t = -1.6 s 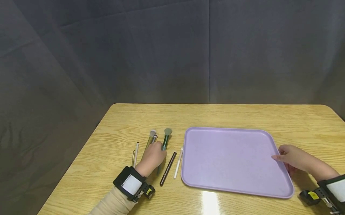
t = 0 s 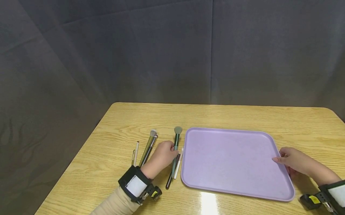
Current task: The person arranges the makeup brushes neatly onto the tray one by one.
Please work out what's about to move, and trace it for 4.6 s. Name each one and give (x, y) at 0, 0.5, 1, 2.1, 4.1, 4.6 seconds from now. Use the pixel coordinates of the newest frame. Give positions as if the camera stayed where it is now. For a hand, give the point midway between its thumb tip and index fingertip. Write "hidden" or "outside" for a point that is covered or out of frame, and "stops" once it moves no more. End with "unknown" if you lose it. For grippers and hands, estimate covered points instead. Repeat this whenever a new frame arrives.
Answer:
green makeup brush: (175, 152) (179, 153) (183, 153) (188, 155) (191, 158) (191, 158)
left hand: (176, 149) (180, 149) (184, 150) (190, 153) (190, 155) (183, 153)

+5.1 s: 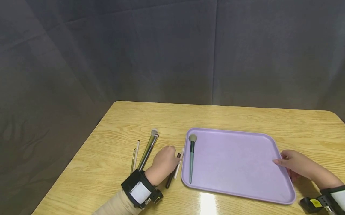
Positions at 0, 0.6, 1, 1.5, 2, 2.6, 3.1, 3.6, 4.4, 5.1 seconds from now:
dark brown slim makeup brush: (174, 171) (174, 171) (175, 171) (175, 170) (177, 164) (181, 161) (184, 161) (188, 160) (196, 163) (202, 164)
left hand: (177, 156) (178, 163) (179, 163) (179, 162) (180, 155) (184, 152) (186, 153) (190, 152) (197, 155) (202, 155)

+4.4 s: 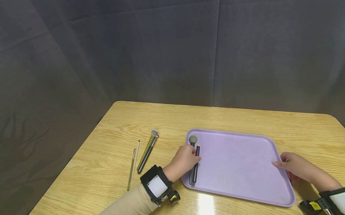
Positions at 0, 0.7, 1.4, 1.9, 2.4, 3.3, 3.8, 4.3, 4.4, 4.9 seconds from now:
dark brown slim makeup brush: (196, 164) (202, 166) stops
left hand: (197, 156) (202, 156) (203, 155) (203, 155) (194, 151) (181, 149) (176, 151) (168, 152) (167, 152) (161, 148)

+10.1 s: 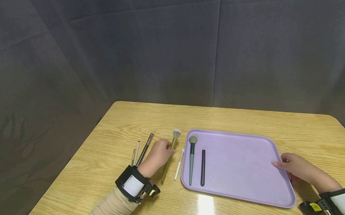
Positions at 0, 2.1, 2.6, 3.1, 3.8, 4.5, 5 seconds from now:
large olive-gold makeup brush: (170, 155) (183, 161) (187, 162) (191, 163) (196, 163) (201, 164) (204, 165)
left hand: (175, 148) (188, 153) (191, 154) (194, 153) (200, 154) (204, 154) (206, 154)

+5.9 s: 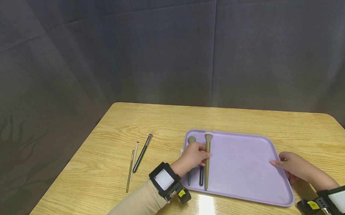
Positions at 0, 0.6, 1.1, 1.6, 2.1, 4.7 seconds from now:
large olive-gold makeup brush: (208, 161) (209, 161) (211, 164) stops
left hand: (208, 151) (210, 151) (212, 155) (213, 155) (214, 155) (175, 154)

